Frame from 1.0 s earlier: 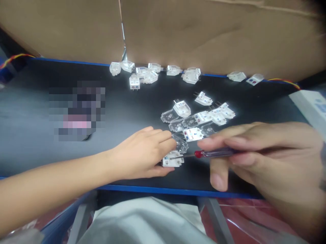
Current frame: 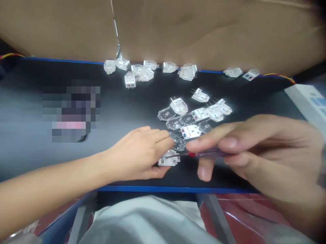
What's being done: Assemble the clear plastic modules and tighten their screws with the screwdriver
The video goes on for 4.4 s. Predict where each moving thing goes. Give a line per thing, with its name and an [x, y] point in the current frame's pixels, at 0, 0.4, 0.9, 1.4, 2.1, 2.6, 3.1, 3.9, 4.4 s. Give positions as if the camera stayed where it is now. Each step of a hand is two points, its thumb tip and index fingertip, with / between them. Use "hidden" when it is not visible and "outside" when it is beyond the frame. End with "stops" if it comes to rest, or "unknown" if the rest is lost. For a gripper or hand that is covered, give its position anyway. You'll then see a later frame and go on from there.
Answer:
white plug module: [169, 159] [165, 157] [170, 165] [170, 154] [171, 155] [172, 154] [173, 149] [173, 137] [163, 129]
clear plastic cover: [169, 159] [165, 157] [169, 166] [151, 149] [154, 154] [152, 149] [147, 123] [136, 118] [136, 118]
white plug module: [179, 106] [179, 106] [179, 106] [179, 106] [179, 106] [179, 106] [179, 106] [182, 103] [178, 136]
clear plastic cover: [179, 106] [179, 106] [179, 106] [179, 106] [179, 106] [179, 106] [179, 106] [182, 103] [183, 136]
clear plastic cover: [177, 142] [177, 142] [177, 142] [177, 142] [177, 142] [177, 142] [177, 142] [166, 124] [155, 117]
left hand: [168, 162]/[166, 153] [162, 157]/[160, 153] [165, 161]/[161, 161] [153, 155]/[150, 145] [162, 141]/[155, 153] [157, 134]/[150, 144] [153, 122]/[154, 115] [173, 157]/[170, 156] [175, 150]/[151, 146]
right hand: [219, 158]/[235, 154] [185, 150]/[176, 149] [168, 167]/[171, 159] [171, 157]/[174, 149] [163, 157]/[169, 152] [165, 156]/[173, 151] [208, 98]/[206, 101] [176, 109]/[186, 106] [183, 144]/[187, 137]

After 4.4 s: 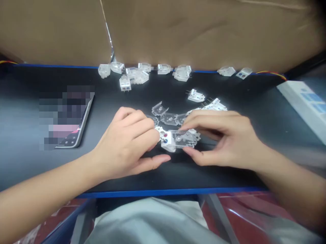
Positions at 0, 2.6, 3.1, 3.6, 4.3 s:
screwdriver with purple and red handle: hidden hidden hidden [197, 159] [209, 151]
white plug module: [172, 140] [174, 155] [174, 154] stops
clear plastic cover: [177, 140] [174, 155] [174, 154] stops
left hand: [172, 153]/[148, 149] [169, 156]/[165, 156] [169, 155]/[169, 154] [168, 156]/[167, 154] [168, 154]/[164, 155]

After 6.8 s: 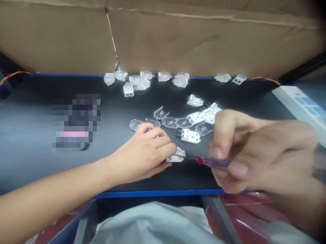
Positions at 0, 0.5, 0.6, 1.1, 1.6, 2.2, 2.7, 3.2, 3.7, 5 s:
screwdriver with purple and red handle: [201, 161] [203, 156] [202, 158] [202, 156] [201, 159] [201, 155] [202, 155] [202, 156] [198, 154] hidden
left hand: [171, 158]/[169, 158] [170, 158]/[168, 157] [171, 159]/[168, 158] [171, 158]/[168, 157] [171, 158]/[167, 157] [170, 158]/[168, 157] [170, 158]/[167, 157] [171, 158]/[167, 158] [171, 158]/[168, 156] [171, 158]/[177, 147]
right hand: [231, 195]/[241, 174] [234, 185]/[242, 163] [228, 184]/[241, 165] [229, 178]/[240, 164] [229, 185]/[239, 168] [217, 170]/[239, 155] [219, 175]/[240, 158] [228, 180]/[242, 159] [223, 196]/[243, 161] unknown

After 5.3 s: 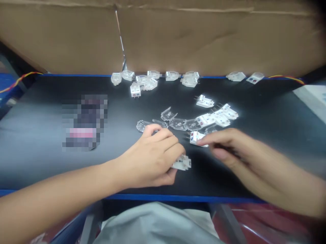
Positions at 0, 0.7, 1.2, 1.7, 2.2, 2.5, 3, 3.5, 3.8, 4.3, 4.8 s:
white plug module: [181, 163] [191, 164] [195, 168] [196, 166] [190, 148] [189, 149] [185, 142] [186, 142] [186, 142] [180, 144] [183, 146]
clear plastic cover: [181, 163] [175, 164] [178, 170] [172, 166] [166, 167] [166, 167] [166, 167] [166, 167] [164, 164] [158, 160] [181, 148]
white plug module: [199, 138] [199, 138] [199, 138] [199, 138] [199, 138] [199, 138] [199, 138] [199, 138] [194, 139] [191, 133] [188, 125]
left hand: [173, 162]/[179, 156] [183, 172]/[171, 155] [185, 161]/[168, 164] [171, 142]/[162, 158] [173, 150]/[168, 158] [183, 165]/[182, 154] [172, 158]/[181, 151] [175, 179]/[169, 143] [168, 164]/[160, 161] [166, 154]/[162, 167] [174, 156]/[182, 163]
right hand: [202, 158]/[192, 150] [184, 168]/[182, 158] [187, 168]/[185, 163] [191, 165]/[185, 154] [184, 151]/[183, 139] [226, 111]/[226, 109] [219, 115]/[218, 105] [207, 141]/[206, 134] [200, 152]/[191, 143] [206, 151]/[191, 152] [192, 163]/[190, 150]

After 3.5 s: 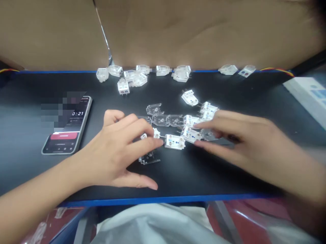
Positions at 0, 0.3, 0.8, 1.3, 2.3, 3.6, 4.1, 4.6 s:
clear plastic cover: [128, 125] [128, 125] [128, 125] [128, 125] [128, 125] hidden [126, 126] [175, 161]
white plug module: [175, 142] [175, 142] [171, 144] [170, 147] [172, 157] [171, 147] [173, 141] [175, 140]
clear plastic cover: [149, 159] [148, 159] [147, 161] [168, 149] [173, 157] [173, 147] [175, 141] [176, 140]
white plug module: [191, 134] [185, 137] [183, 131] [179, 122] stops
left hand: [163, 183]/[158, 143] [158, 166]/[150, 162] [154, 156]/[152, 169] [162, 158]/[170, 165] [163, 156]/[173, 148] [155, 145]/[146, 134] [127, 126]/[126, 128] [157, 157]/[164, 156]
right hand: [197, 139]/[196, 132] [190, 151]/[182, 141] [197, 149]/[182, 151] [181, 164]/[179, 151] [170, 166]/[171, 159] [179, 149]/[177, 138] [176, 148]/[172, 146] [168, 190]/[172, 159]

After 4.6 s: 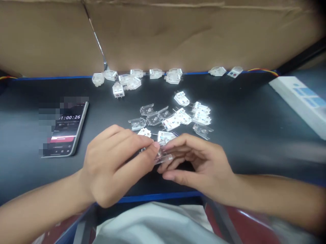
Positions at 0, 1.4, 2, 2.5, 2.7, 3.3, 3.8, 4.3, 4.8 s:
white plug module: [145, 134] [142, 137] [152, 154] [157, 159] [160, 162] [159, 157] [158, 154] [162, 157] [163, 157]
clear plastic cover: [163, 157] [161, 187] [166, 145] [158, 161] [159, 162] [158, 157] [157, 154] [160, 156] [162, 156]
white plug module: [167, 138] [167, 138] [168, 129] stops
clear plastic cover: [168, 138] [168, 138] [169, 129] stops
left hand: [149, 155]/[154, 153] [137, 140]/[141, 133] [145, 156]/[155, 145] [148, 162]/[163, 139] [150, 163]/[166, 146] [155, 159]/[153, 166] [152, 170]/[152, 182] [148, 156]/[148, 166] [149, 154]/[149, 163]
right hand: [158, 184]/[162, 156] [162, 212]/[139, 178] [157, 152]/[154, 129] [160, 171]/[157, 154] [159, 169]/[158, 158] [161, 164]/[165, 163] unknown

